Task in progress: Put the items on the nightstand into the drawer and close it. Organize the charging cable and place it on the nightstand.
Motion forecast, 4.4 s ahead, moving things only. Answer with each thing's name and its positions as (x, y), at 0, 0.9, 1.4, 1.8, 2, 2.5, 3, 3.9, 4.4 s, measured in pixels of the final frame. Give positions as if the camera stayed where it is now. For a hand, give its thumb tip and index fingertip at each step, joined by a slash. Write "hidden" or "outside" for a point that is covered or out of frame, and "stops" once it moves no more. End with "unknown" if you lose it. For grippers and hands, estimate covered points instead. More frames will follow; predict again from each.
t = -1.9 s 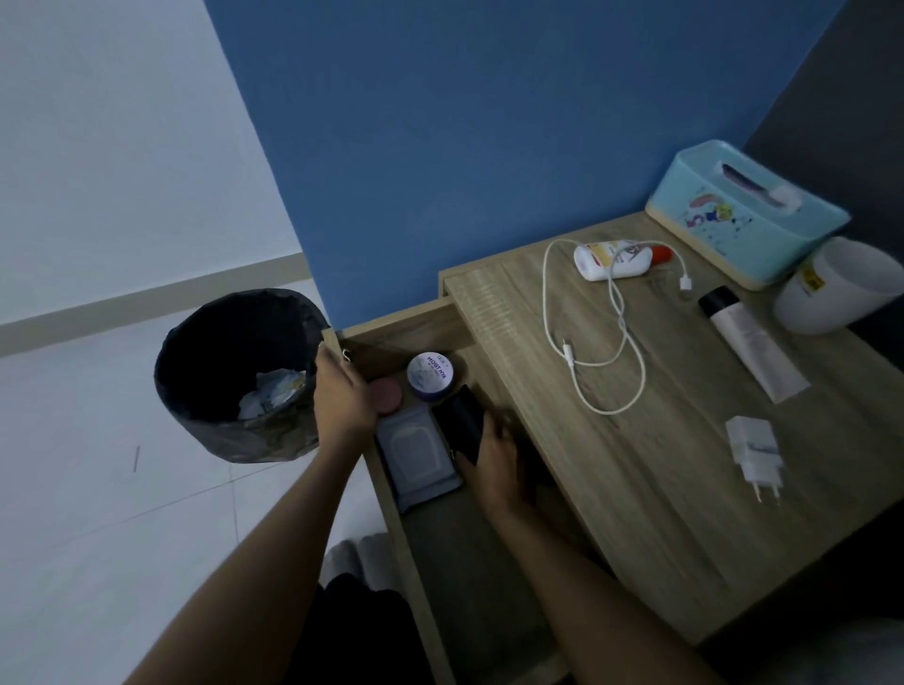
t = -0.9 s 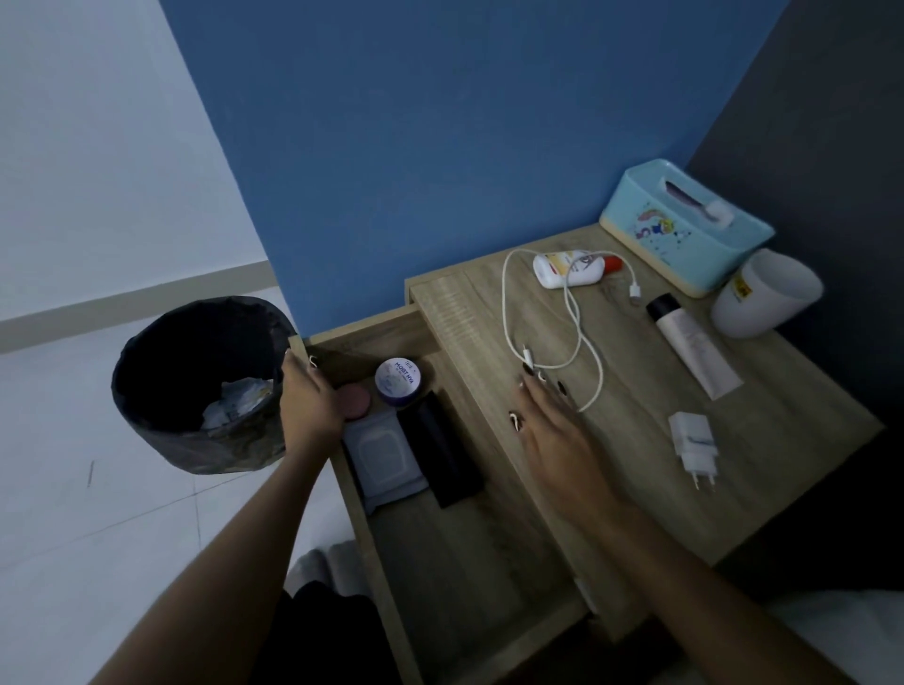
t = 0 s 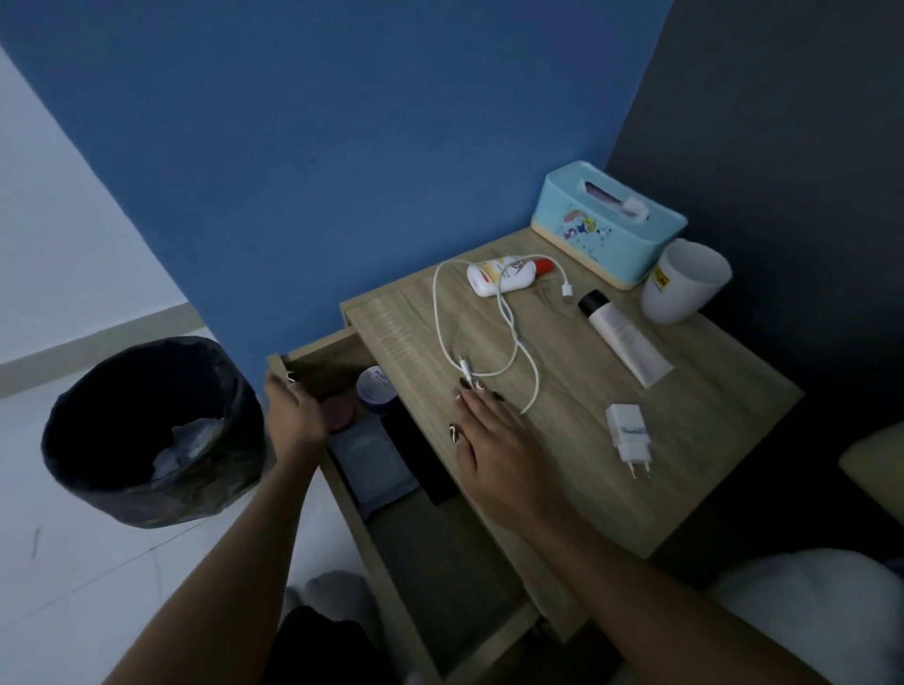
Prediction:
wooden nightstand drawer: (395, 508) (442, 487) (377, 513) stops
white charging cable: (489, 325) (489, 325) (510, 318) (613, 421) (712, 282) hidden outside outside outside
left hand: (289, 381)/(275, 373) (379, 326)/(358, 330) (448, 361)/(453, 259) (644, 155)/outside outside unknown
right hand: (463, 431)/(457, 398) (468, 425)/(474, 378) (482, 365)/(484, 387) (783, 64)/(736, 153) (788, 9)/(786, 24) unknown

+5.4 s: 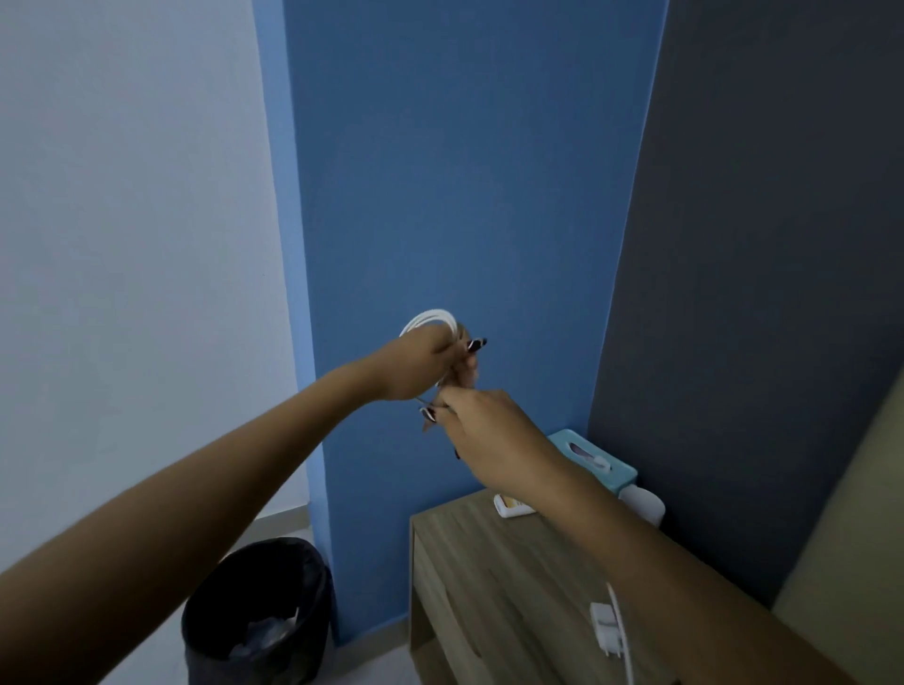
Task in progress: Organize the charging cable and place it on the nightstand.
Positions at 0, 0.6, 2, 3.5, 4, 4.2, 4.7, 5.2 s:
white charging cable: (431, 332) (491, 378) (469, 406) (464, 390) (470, 390) (474, 388) (457, 367) (457, 376)
left hand: (458, 339)/(465, 370) (501, 388)/(474, 433) (480, 395)/(465, 426) (450, 346)/(444, 386) (457, 346)/(456, 390) (464, 342)/(457, 388) (450, 317)/(445, 359) (441, 334)/(447, 369)
right hand: (442, 403)/(442, 421) (514, 337)/(496, 334) (479, 401)/(459, 373) (500, 380)/(483, 382) (469, 403)/(462, 387) (462, 396)/(468, 389) (495, 376)/(491, 394) (501, 378)/(493, 363)

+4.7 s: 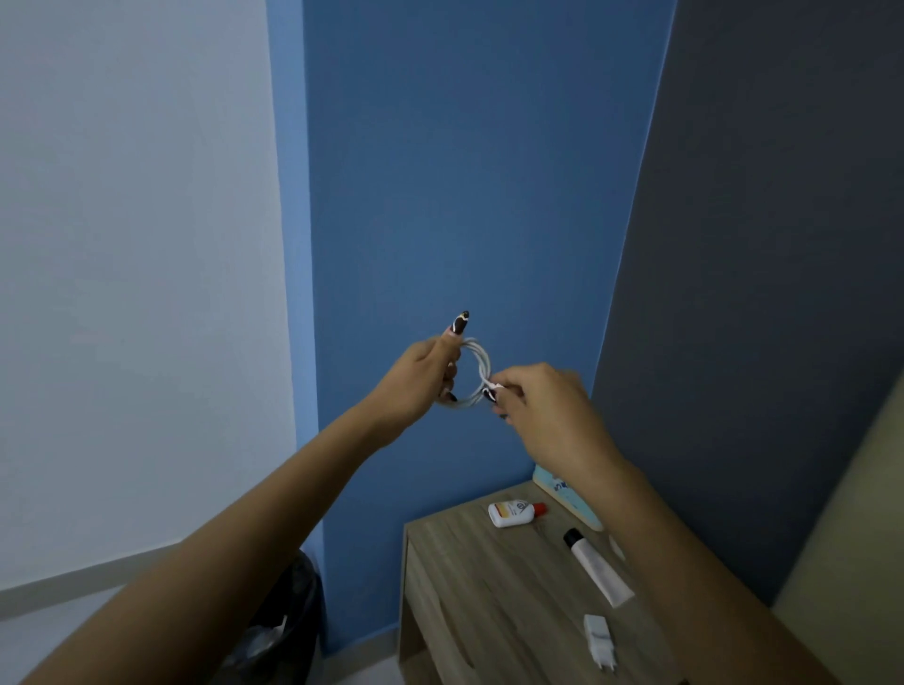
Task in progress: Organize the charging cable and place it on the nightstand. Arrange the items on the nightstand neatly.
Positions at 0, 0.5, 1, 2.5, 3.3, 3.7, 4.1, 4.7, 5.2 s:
white charging cable: (465, 373) (464, 381) (479, 386) (507, 404) (567, 433) (655, 564) (668, 605) (672, 605) (663, 594)
left hand: (460, 323)/(453, 364) (450, 339)/(455, 374) (470, 339)/(468, 379) (484, 392)/(496, 391) (540, 415)/(549, 419) (545, 498)/(557, 499) (567, 554)/(572, 556) (581, 561)/(571, 566) (571, 567)/(567, 559)
right hand: (501, 382)/(496, 400) (506, 385)/(498, 370) (489, 389)/(482, 376) (525, 398)/(526, 392) (588, 432)/(590, 430) (670, 575)/(669, 574) (684, 618)/(685, 615) (681, 606)/(700, 616) (647, 588)/(677, 579)

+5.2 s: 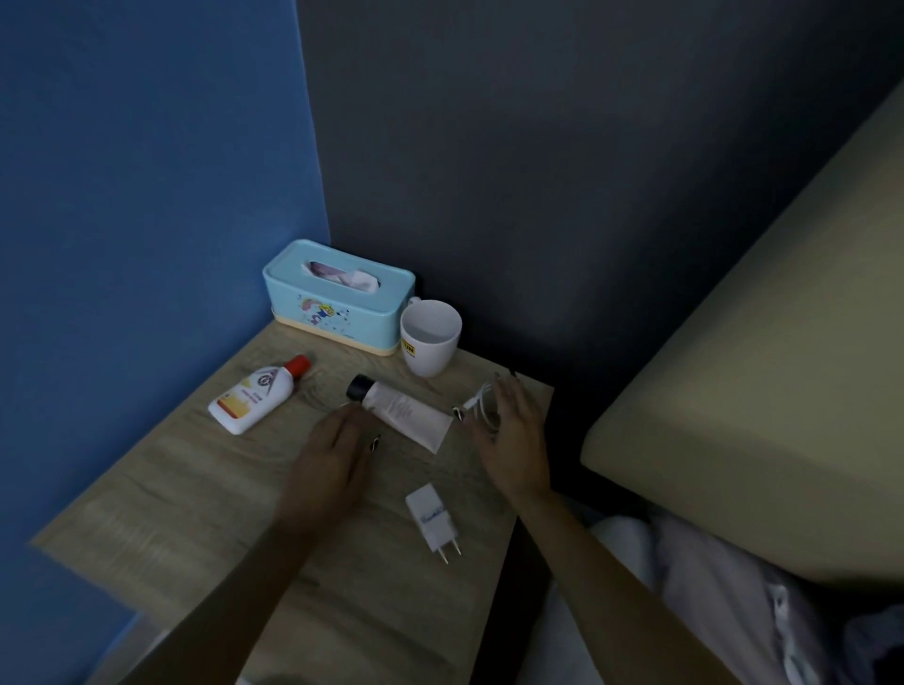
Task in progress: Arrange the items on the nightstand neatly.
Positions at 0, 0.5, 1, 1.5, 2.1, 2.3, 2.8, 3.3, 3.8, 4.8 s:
white charger plug: (432, 518) (432, 518) (432, 518) (432, 518) (417, 489) (449, 410) (461, 379) (454, 393) (457, 392) (451, 400)
white bottle with red cap: (257, 395) (257, 395) (257, 395) (257, 395) (257, 395) (257, 395) (257, 395) (257, 395) (257, 395) (273, 382)
pale pink tube with black cap: (403, 412) (403, 412) (403, 412) (403, 412) (403, 412) (403, 412) (403, 412) (403, 412) (403, 412) (354, 401)
left hand: (368, 450)/(360, 427) (360, 452)/(353, 418) (359, 461)/(350, 424) (469, 543)/(432, 458) (435, 506)/(410, 456) (459, 433)/(439, 377) (460, 398)/(451, 351) (457, 411)/(445, 374) (461, 405)/(446, 379) (290, 386)/(256, 350)
right hand: (469, 413)/(495, 380) (480, 419)/(483, 394) (484, 419)/(497, 382) (498, 457)/(534, 432) (497, 460)/(534, 433) (498, 460)/(535, 433) (495, 458)/(532, 431) (497, 456)/(535, 429) (496, 457)/(534, 430) (341, 424)/(360, 359)

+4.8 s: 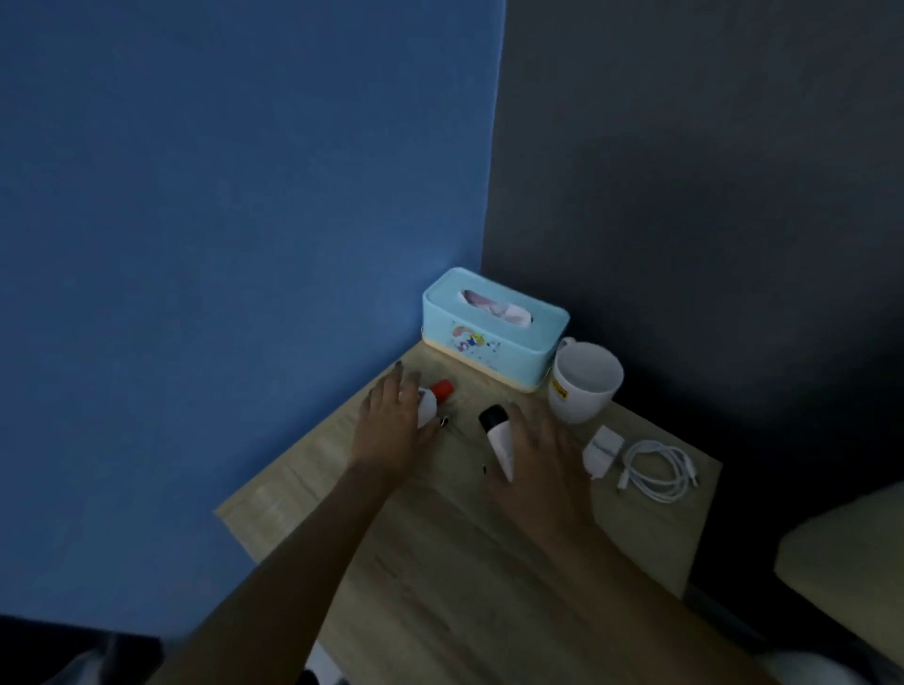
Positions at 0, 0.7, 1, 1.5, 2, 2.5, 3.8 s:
white bottle with red cap: (421, 407) (415, 395) (415, 398) (410, 401) (406, 403) (412, 357) (425, 363)
pale pink tube with black cap: (503, 443) (504, 442) (489, 417) (480, 417) (470, 395) (467, 356) (472, 363)
left hand: (438, 415)/(411, 374) (438, 414)/(395, 369) (433, 418)/(394, 375) (434, 420)/(382, 369) (427, 427)/(391, 385) (428, 387)/(390, 345) (438, 391)/(407, 356)
right hand: (485, 464)/(511, 400) (473, 433)/(483, 461) (475, 386)/(472, 447) (502, 417)/(502, 434) (458, 432)/(466, 415) (453, 393)/(466, 375) (457, 399)/(478, 374)

